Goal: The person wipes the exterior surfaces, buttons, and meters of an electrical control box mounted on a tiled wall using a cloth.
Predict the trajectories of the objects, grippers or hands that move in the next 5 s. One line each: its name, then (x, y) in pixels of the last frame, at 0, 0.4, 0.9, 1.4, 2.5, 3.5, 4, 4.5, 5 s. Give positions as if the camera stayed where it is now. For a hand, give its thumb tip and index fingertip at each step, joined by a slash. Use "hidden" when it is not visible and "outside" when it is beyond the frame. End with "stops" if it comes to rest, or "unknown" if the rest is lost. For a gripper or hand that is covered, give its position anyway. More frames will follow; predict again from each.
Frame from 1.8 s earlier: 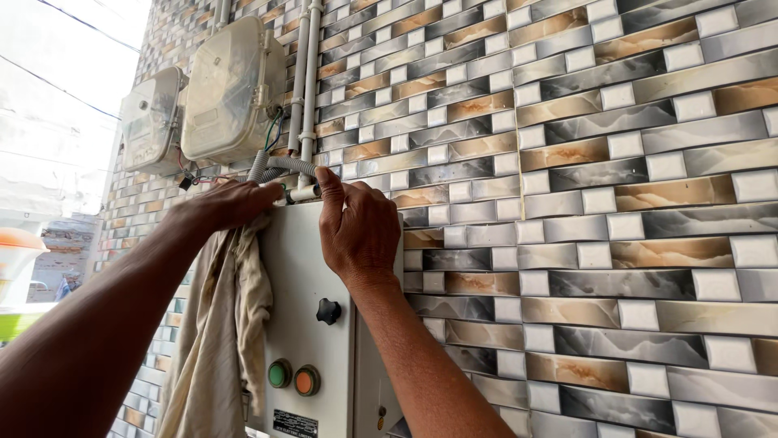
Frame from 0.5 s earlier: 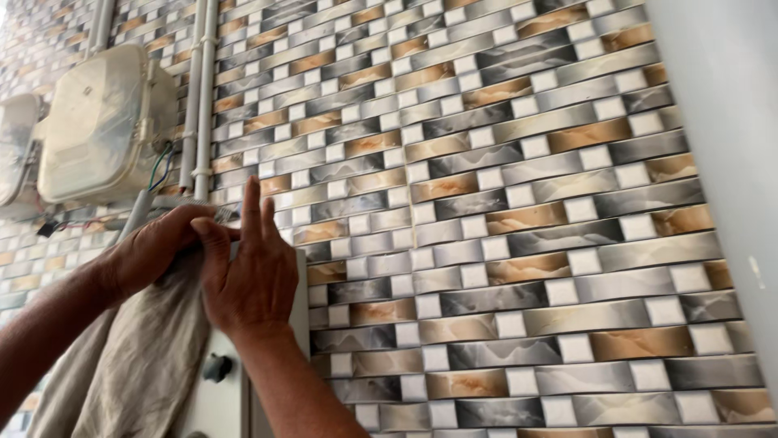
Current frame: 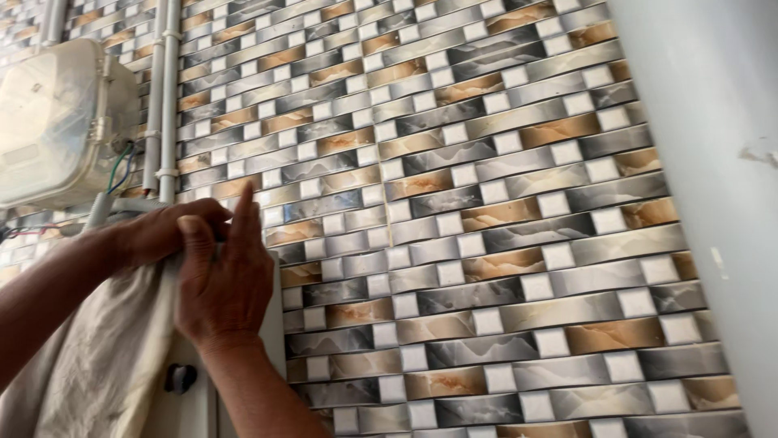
beige cleaning cloth: (100, 353) (118, 368) (62, 395) (104, 403) (109, 352) (90, 407) (71, 427) outside outside
left hand: (217, 213)/(223, 224) (201, 222)/(173, 223) (203, 207)/(215, 233) (234, 210)/(237, 236) (306, 299)/(299, 308) (185, 230)/(174, 240) (202, 214)/(203, 229) (146, 243)/(173, 243) (117, 240)/(110, 272)
right hand: (191, 217)/(253, 182) (243, 221)/(280, 205) (263, 229)/(290, 214) (276, 230)/(301, 216) (192, 256)/(217, 243) (185, 261)/(216, 236) (195, 270)/(229, 235) (196, 269)/(226, 239) (210, 266)/(231, 241)

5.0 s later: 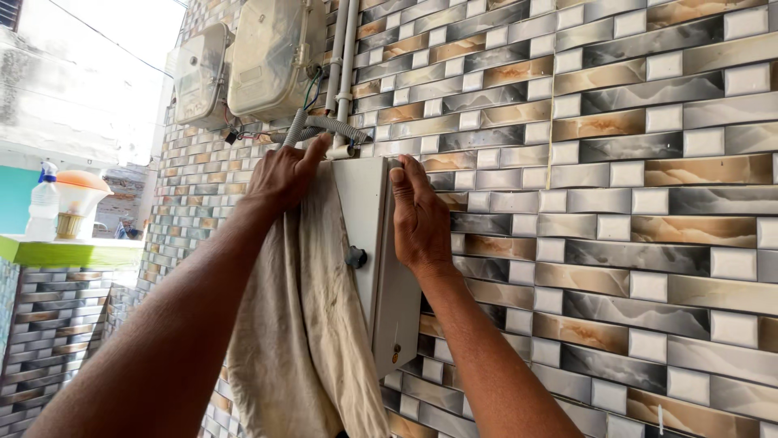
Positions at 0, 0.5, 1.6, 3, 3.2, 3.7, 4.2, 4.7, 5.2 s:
beige cleaning cloth: (306, 304) (258, 307) outside outside outside outside outside outside outside
left hand: (324, 147)/(313, 172) (271, 142)/(285, 157) outside outside outside outside (103, 434)/(125, 430) (147, 430)/(179, 415) outside/(183, 427)
right hand: (402, 172)/(408, 157) (349, 251)/(377, 208) (359, 341)/(341, 357) (304, 420)/outside (296, 417)/(274, 437) (331, 406)/(299, 422) (277, 415)/(262, 413) (275, 405)/(263, 402) (272, 403)/(252, 406)

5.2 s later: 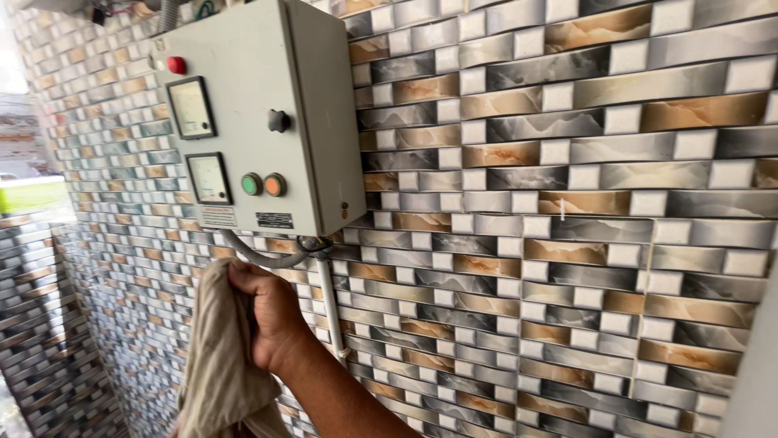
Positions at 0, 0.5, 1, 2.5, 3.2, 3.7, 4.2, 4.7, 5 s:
beige cleaning cloth: (221, 359) (174, 354) (178, 274) (158, 122) (151, 131) (152, 117) (164, 129) (149, 122) (159, 121)
left hand: (133, 314)/(163, 302) (156, 323)/(172, 308) (193, 262)/(192, 248) (185, 107)/(184, 108) (195, 121)/(187, 117) (183, 93)/(183, 107) (188, 103)/(186, 108) (184, 102)/(185, 111) (190, 102)/(186, 103)
right hand: (236, 264)/(218, 270) (246, 283)/(241, 287) (230, 239)/(230, 217) (208, 115)/(177, 62) (216, 132)/(197, 102) (229, 109)/(228, 104) (210, 106)/(212, 97) (220, 105)/(218, 102) (219, 106)/(222, 106)

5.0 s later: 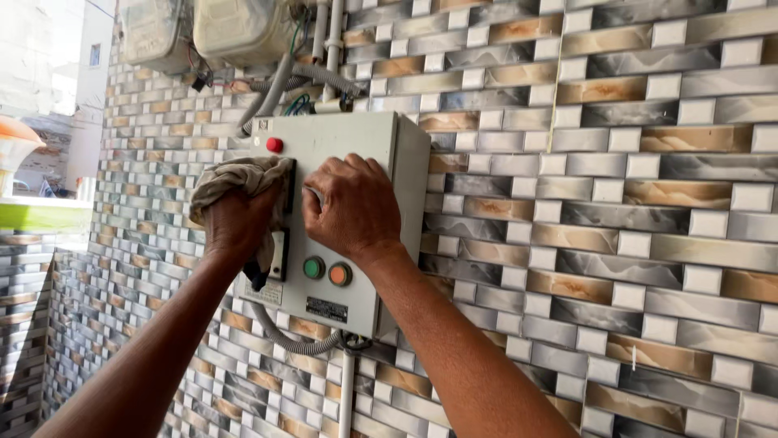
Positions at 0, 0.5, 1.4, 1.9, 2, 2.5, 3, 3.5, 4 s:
beige cleaning cloth: (241, 189) (236, 195) (233, 199) (234, 182) (240, 197) (239, 184) (238, 211) (229, 213) (247, 220)
left hand: (277, 178)/(269, 176) (274, 178)/(264, 193) (275, 184)/(266, 185) (274, 171)/(259, 182) (281, 183)/(268, 189) (279, 174)/(266, 175) (278, 202)/(271, 200) (266, 202)/(259, 207) (289, 215)/(283, 214)

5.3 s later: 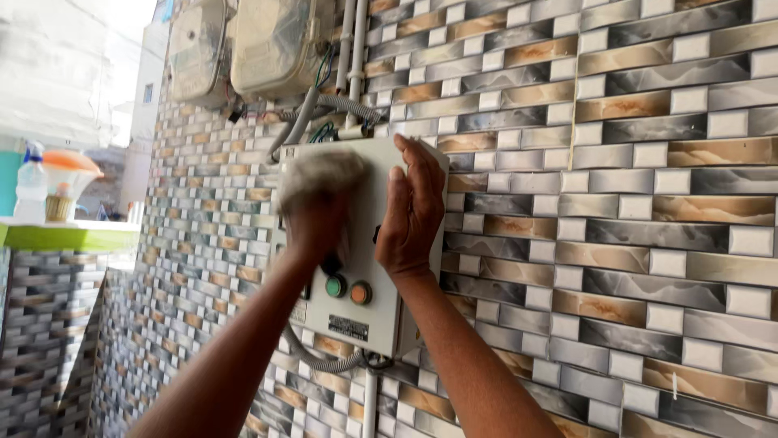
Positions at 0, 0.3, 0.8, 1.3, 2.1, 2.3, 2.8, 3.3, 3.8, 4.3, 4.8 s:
beige cleaning cloth: (320, 185) (337, 201) (312, 168) (324, 187) (331, 202) (307, 168) (348, 203) (358, 188) (340, 149) (350, 194) (325, 189)
left hand: (349, 182)/(344, 181) (362, 192)/(358, 193) (343, 164)/(336, 177) (357, 179)/(348, 188) (363, 192)/(354, 190) (347, 171)/(340, 181) (377, 196)/(368, 190) (385, 193)/(380, 187) (378, 168)/(372, 181) (373, 186)/(367, 184) (345, 191)/(339, 197)
right hand: (401, 170)/(400, 136) (402, 170)/(402, 136) (400, 170)/(399, 138) (399, 167)/(398, 136) (399, 162)/(398, 130) (397, 165)/(399, 135) (401, 166)/(433, 119) (449, 160)/(463, 128) (455, 165)/(462, 134) (439, 164)/(450, 130) (376, 147)/(365, 137)

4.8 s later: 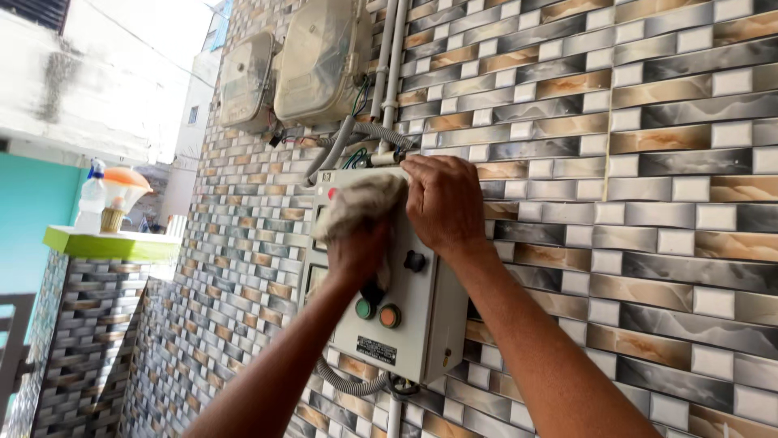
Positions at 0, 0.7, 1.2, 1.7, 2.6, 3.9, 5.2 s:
beige cleaning cloth: (361, 209) (355, 235) (349, 243) (372, 257) (453, 201) (461, 270) (455, 359)
left hand: (380, 211)/(374, 217) (382, 232)/(383, 220) (377, 240)/(378, 235) (348, 231)/(373, 221) (428, 179)/(429, 156) (467, 198)/(445, 157) (450, 231)/(445, 195)
right hand: (416, 172)/(405, 162) (412, 158)/(418, 130) (419, 161)/(433, 124) (354, 266)/(419, 202) (445, 218)/(468, 185) (475, 245)/(477, 217) (468, 334)/(472, 306)

